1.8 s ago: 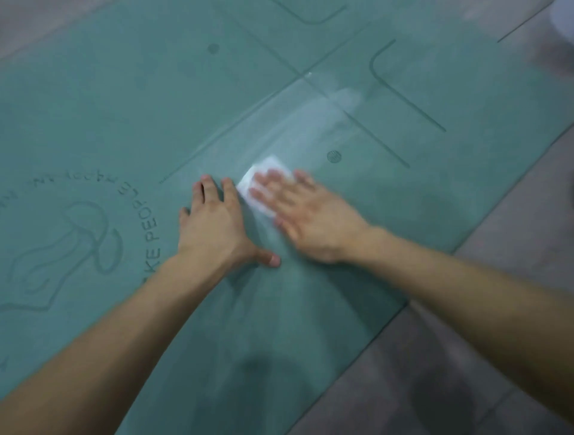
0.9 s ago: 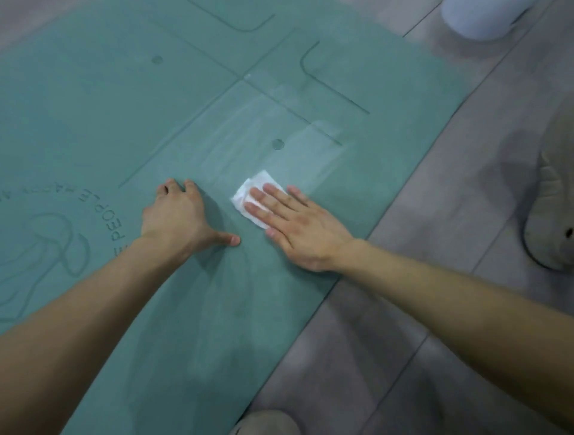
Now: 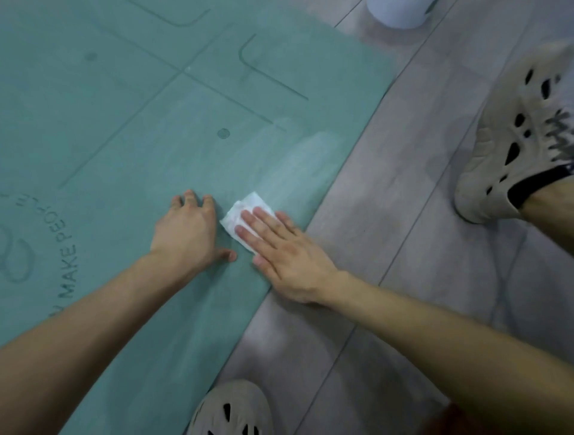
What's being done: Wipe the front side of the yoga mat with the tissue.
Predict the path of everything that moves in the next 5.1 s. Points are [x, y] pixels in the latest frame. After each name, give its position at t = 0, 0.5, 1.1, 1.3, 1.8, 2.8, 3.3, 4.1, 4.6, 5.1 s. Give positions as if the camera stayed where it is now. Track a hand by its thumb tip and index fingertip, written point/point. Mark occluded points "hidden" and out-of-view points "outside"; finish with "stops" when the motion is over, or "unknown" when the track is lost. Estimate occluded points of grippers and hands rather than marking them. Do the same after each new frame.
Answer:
white tissue: [246, 218] [246, 212] [250, 145] [249, 75] [319, 90] [282, 132] [295, 124] [298, 114] [315, 124] [331, 110]
left hand: [243, 261]/[208, 206] [227, 260]/[206, 217] [198, 233]/[190, 212] [209, 203]/[200, 180] [276, 181]/[236, 111] [289, 171]/[243, 112] [288, 180]/[243, 112] [288, 187]/[242, 113] [292, 190]/[247, 117] [326, 166]/[286, 121]
right hand: [256, 254]/[241, 221] [256, 252]/[243, 215] [294, 155]/[253, 144] [308, 58]/[266, 72] [322, 126]/[311, 110] [281, 170]/[262, 148] [274, 168]/[252, 144] [298, 122]/[288, 97] [310, 131]/[291, 110] [326, 123]/[309, 102]

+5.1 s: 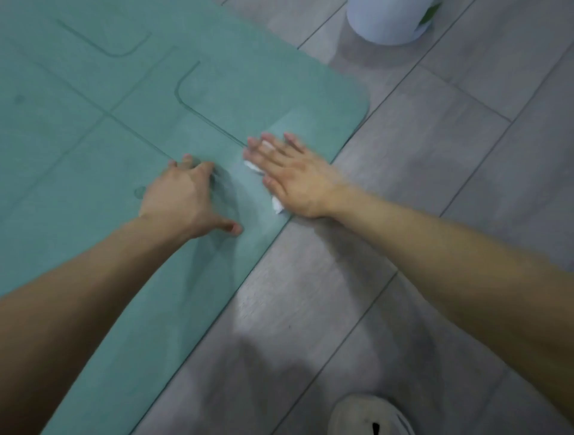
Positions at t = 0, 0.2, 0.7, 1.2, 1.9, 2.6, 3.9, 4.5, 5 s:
white tissue: [260, 169] [330, 91] [336, 92] [359, 76] [338, 66] [306, 88] [298, 121] [295, 61] [265, 58]
left hand: [253, 236]/[218, 173] [273, 220]/[245, 131] [276, 218]/[253, 128] [277, 216]/[256, 124] [276, 216]/[254, 122] [275, 215]/[255, 120] [279, 214]/[261, 122] [189, 213]/[190, 114] [186, 209]/[189, 109]
right hand: [267, 175]/[250, 147] [336, 84]/[339, 54] [338, 94]/[344, 65] [315, 114]/[327, 72] [331, 90]/[337, 69] [298, 126]/[294, 94] [292, 160]/[294, 122] [277, 95]/[291, 59] [252, 101]/[264, 54]

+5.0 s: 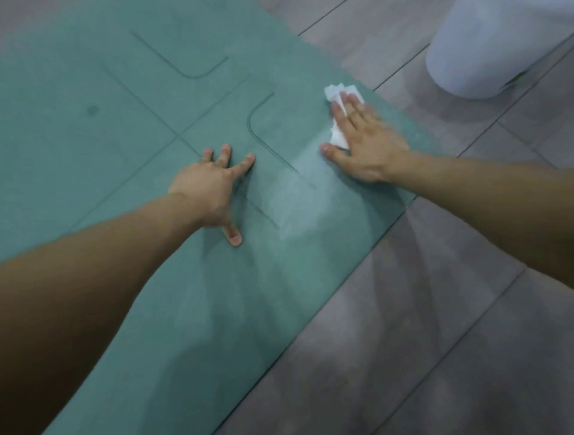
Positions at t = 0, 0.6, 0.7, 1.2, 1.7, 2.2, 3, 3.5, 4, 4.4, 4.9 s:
white tissue: [342, 107] [365, 93] [364, 95] [356, 92] [271, 169] [262, 201] [206, 173] [247, 128] [188, 135] [223, 98] [235, 83]
left hand: [247, 251]/[257, 147] [247, 253]/[258, 148] [247, 254]/[257, 149] [250, 251]/[261, 147] [248, 249]/[257, 146] [247, 244]/[255, 148] [188, 218]/[216, 130] [189, 214]/[208, 120] [191, 201]/[158, 120] stops
right hand: [321, 146]/[336, 98] [337, 118]/[364, 86] [324, 119]/[357, 93] [333, 117]/[354, 83] [265, 205]/[266, 161] [242, 240]/[262, 201] [193, 216]/[208, 173] [231, 165]/[249, 133] [197, 178]/[189, 145] [223, 139]/[228, 101] [230, 119]/[239, 86]

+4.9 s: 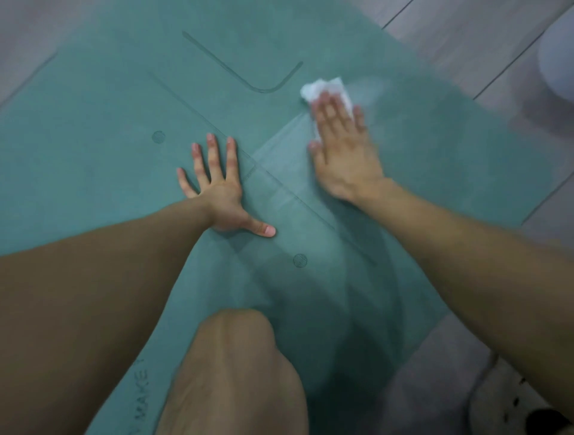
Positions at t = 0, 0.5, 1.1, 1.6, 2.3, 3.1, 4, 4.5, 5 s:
white tissue: [326, 99] [289, 102] [317, 142] [459, 128] [435, 80] [374, 23] [418, 85] [356, 65] [390, 93]
left hand: [284, 237]/[233, 139] [281, 234]/[232, 137] [273, 227]/[232, 134] [312, 197]/[282, 98] [312, 198]/[288, 96] [308, 195]/[282, 91] [287, 201]/[239, 112] [271, 214]/[218, 135] [295, 248]/[248, 177]
right hand: [315, 137]/[322, 95] [285, 148]/[284, 108] [328, 178]/[312, 144] [424, 160]/[449, 128] [393, 112]/[425, 81] [340, 57]/[364, 23] [402, 125]/[414, 85] [348, 101]/[358, 66] [332, 151]/[334, 113]

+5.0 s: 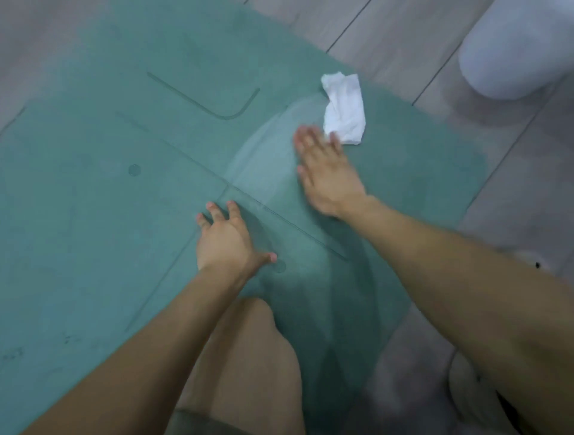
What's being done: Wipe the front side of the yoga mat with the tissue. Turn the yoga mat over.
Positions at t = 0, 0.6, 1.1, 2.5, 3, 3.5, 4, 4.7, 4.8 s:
white tissue: [343, 109] [327, 101] [384, 115] [400, 213] [401, 188] [451, 172] [475, 171] hidden hidden
green yoga mat: [193, 206] [193, 206] [193, 206] [193, 206] [193, 206] [193, 206] [182, 249] [173, 238] [162, 235]
left hand: [278, 257]/[226, 197] [296, 268]/[245, 194] [293, 269]/[241, 194] [325, 297]/[280, 203] [318, 293]/[290, 236] [373, 302]/[315, 239] [365, 304]/[308, 244] [364, 119]/[349, 135] [336, 151]/[340, 163]
right hand: [301, 165]/[298, 131] [319, 137]/[317, 103] [370, 147]/[374, 112] [392, 241]/[387, 208] [415, 200]/[400, 189] [439, 158]/[459, 142] [445, 165]/[460, 140] [469, 232]/[464, 236] [466, 248]/[471, 253]

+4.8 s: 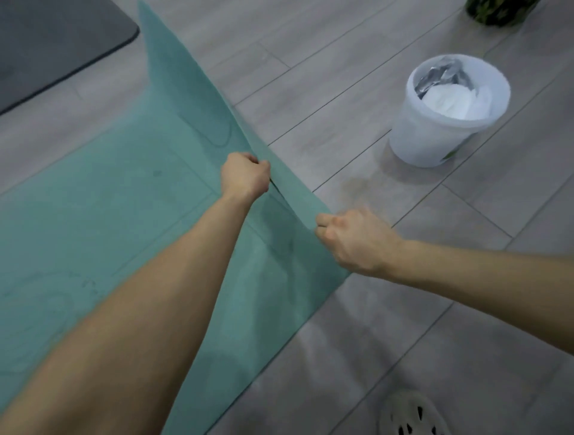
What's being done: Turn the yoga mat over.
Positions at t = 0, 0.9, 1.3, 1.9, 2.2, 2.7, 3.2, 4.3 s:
green yoga mat: [157, 229] hidden hidden hidden hidden hidden hidden outside

